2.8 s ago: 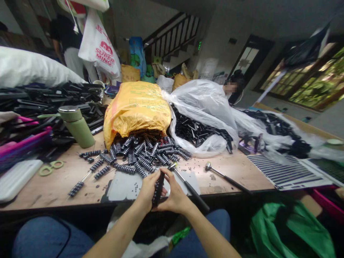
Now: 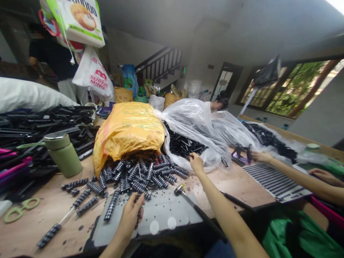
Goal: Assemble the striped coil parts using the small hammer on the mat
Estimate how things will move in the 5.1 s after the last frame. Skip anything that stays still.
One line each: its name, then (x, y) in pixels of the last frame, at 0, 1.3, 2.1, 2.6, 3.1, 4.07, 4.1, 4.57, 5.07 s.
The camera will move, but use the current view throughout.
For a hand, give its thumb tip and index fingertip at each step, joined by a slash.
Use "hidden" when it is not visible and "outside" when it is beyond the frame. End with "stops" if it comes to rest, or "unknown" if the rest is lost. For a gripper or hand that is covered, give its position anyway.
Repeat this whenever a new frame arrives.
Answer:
small hammer with black handle: (200, 211) (200, 211) (199, 211) (189, 218) (184, 212) (202, 210) stops
striped coil part: (138, 204) (155, 219) (164, 210) (162, 208) (165, 211) hidden hidden hidden hidden
black plastic strip: hidden (159, 215) (167, 207) (166, 206) hidden hidden hidden hidden hidden
striped coil part: hidden hidden hidden hidden hidden (135, 195) (136, 192) (145, 196) (144, 192)
left hand: (145, 194)/(145, 200) (160, 195)/(162, 200) (163, 217)/(169, 208) (166, 219)/(169, 204) (167, 221)/(173, 214) (140, 190)/(137, 183) (142, 192)/(140, 183) (146, 197)/(146, 187) (153, 187)/(151, 186)
right hand: (188, 156)/(189, 156) (156, 246)/(162, 192) (193, 209)/(195, 204) (192, 222)/(191, 233) (186, 217)/(187, 225) (148, 200)/(148, 197) (150, 196)/(150, 193) (179, 151)/(178, 151) (177, 169)/(177, 169)

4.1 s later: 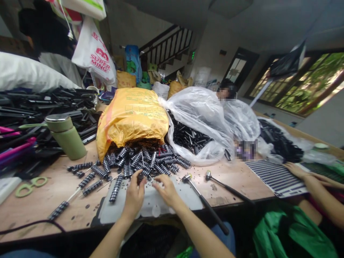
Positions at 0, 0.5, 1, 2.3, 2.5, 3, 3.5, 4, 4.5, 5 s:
small hammer with black handle: (204, 201) (204, 201) (204, 201) (204, 201) (204, 201) (199, 202) (175, 214) (201, 195) (197, 196) (201, 203)
striped coil part: (140, 179) (148, 183) (147, 179) (162, 204) (170, 195) (168, 195) (170, 192) (168, 188) (166, 217) hidden
black plastic strip: hidden hidden (181, 150) (165, 200) (171, 193) (171, 193) (173, 190) (171, 185) hidden hidden
left hand: (145, 179)/(143, 171) (149, 183)/(149, 175) (157, 175)/(155, 174) (166, 186)/(170, 187) (169, 199)/(173, 189) (162, 198)/(170, 192) (175, 213)/(175, 193) (179, 204)/(170, 183) (161, 179)/(159, 178) (152, 177)/(153, 175)
right hand: (154, 183)/(154, 180) (183, 142)/(182, 142) (181, 159)/(180, 160) (159, 220)/(167, 182) (167, 209)/(173, 183) (199, 204)/(196, 211) (175, 213)/(174, 221) (198, 197)/(195, 205) (195, 195)/(198, 202) (190, 151)/(187, 149)

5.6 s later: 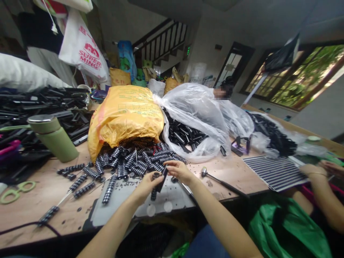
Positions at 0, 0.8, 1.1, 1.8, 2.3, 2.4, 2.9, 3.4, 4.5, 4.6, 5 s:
small hammer with black handle: (193, 199) (193, 199) (193, 199) (193, 199) (193, 199) (193, 199) (195, 201) (185, 202) (191, 199) stops
striped coil part: (154, 188) (158, 193) (152, 186) (152, 193) (152, 199) (152, 199) (161, 195) (160, 195) hidden hidden hidden
black plastic strip: (162, 179) (163, 189) (158, 186) (156, 196) (156, 197) (156, 198) (165, 192) (165, 192) hidden hidden hidden
striped coil part: hidden hidden hidden hidden hidden hidden hidden hidden hidden (147, 157) (152, 176)
black plastic strip: hidden hidden hidden hidden hidden hidden hidden hidden hidden (185, 147) (163, 182)
left hand: (162, 174)/(162, 177) (156, 195)/(157, 192) (159, 189)/(156, 192) unknown
right hand: (167, 170)/(164, 163) (159, 195)/(159, 183) (155, 207)/(160, 173) (154, 220)/(160, 176) (152, 218)/(159, 179) (153, 218)/(159, 179) (184, 195)/(186, 190) (184, 204)/(182, 213) (187, 152)/(186, 149) (187, 149)/(186, 147) (166, 179)/(162, 181)

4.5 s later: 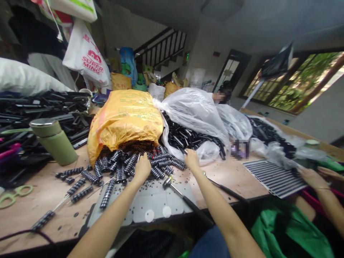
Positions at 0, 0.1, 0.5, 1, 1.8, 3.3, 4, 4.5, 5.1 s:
striped coil part: hidden (146, 160) (151, 180) (148, 202) (157, 200) hidden hidden hidden hidden
black plastic strip: hidden (184, 151) (162, 187) (158, 203) (160, 197) hidden hidden hidden hidden
striped coil part: (107, 193) (107, 193) (107, 193) (107, 193) (107, 193) (104, 187) (145, 180) (148, 185) (148, 202)
black plastic strip: hidden hidden hidden hidden hidden hidden (170, 170) (154, 192) (159, 195)
left hand: (148, 160)/(147, 156) (147, 163)/(147, 157) (160, 178)/(157, 183) (152, 183)/(157, 179) (160, 198)/(162, 187) (115, 184)/(110, 178) (153, 178)/(152, 178) (154, 185)/(153, 188) (160, 194)/(156, 200)
right hand: (186, 156)/(185, 153) (186, 153)/(185, 151) (164, 184)/(161, 185) (152, 226)/(162, 179) (154, 217)/(161, 184) (189, 181)/(190, 183) (172, 177)/(171, 177) (163, 196)/(168, 180) (161, 212)/(172, 186)

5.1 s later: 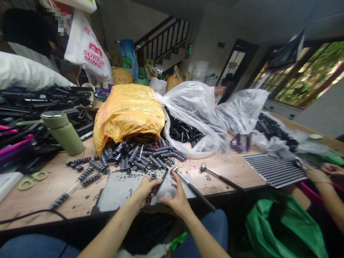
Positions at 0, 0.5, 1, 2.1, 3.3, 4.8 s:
small hammer with black handle: (193, 189) (193, 189) (193, 189) (193, 189) (191, 187) (183, 182)
striped coil part: (151, 188) (157, 188) (150, 183) (154, 188) (161, 184) (163, 200)
black plastic strip: (161, 182) (165, 191) (171, 189) (158, 186) (165, 182) hidden
left hand: (162, 181)/(158, 186) (164, 188)/(163, 192) (146, 187)/(148, 181) (158, 171)/(161, 170) (157, 187)/(164, 182) (161, 198)/(162, 194)
right hand: (163, 196)/(173, 174) (174, 176)/(155, 196) (167, 197)/(174, 177) (154, 206)/(160, 169) (192, 187)/(192, 191) (185, 183)/(187, 190)

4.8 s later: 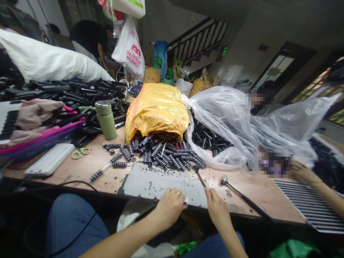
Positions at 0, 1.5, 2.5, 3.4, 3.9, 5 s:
small hammer with black handle: (206, 188) (207, 199) stops
striped coil part: (116, 158) (131, 163) (129, 174) (140, 173) (136, 175) (142, 177)
left hand: (179, 197)/(180, 193) (126, 167)/(130, 162) (131, 175)/(134, 167) (143, 173)/(145, 166) (139, 176)/(141, 168) (145, 177)/(147, 172)
right hand: (205, 190)/(205, 197) (134, 157)/(130, 161) (135, 171)/(133, 168) (146, 166)/(147, 171) (141, 171)/(141, 173) (149, 176)/(142, 172)

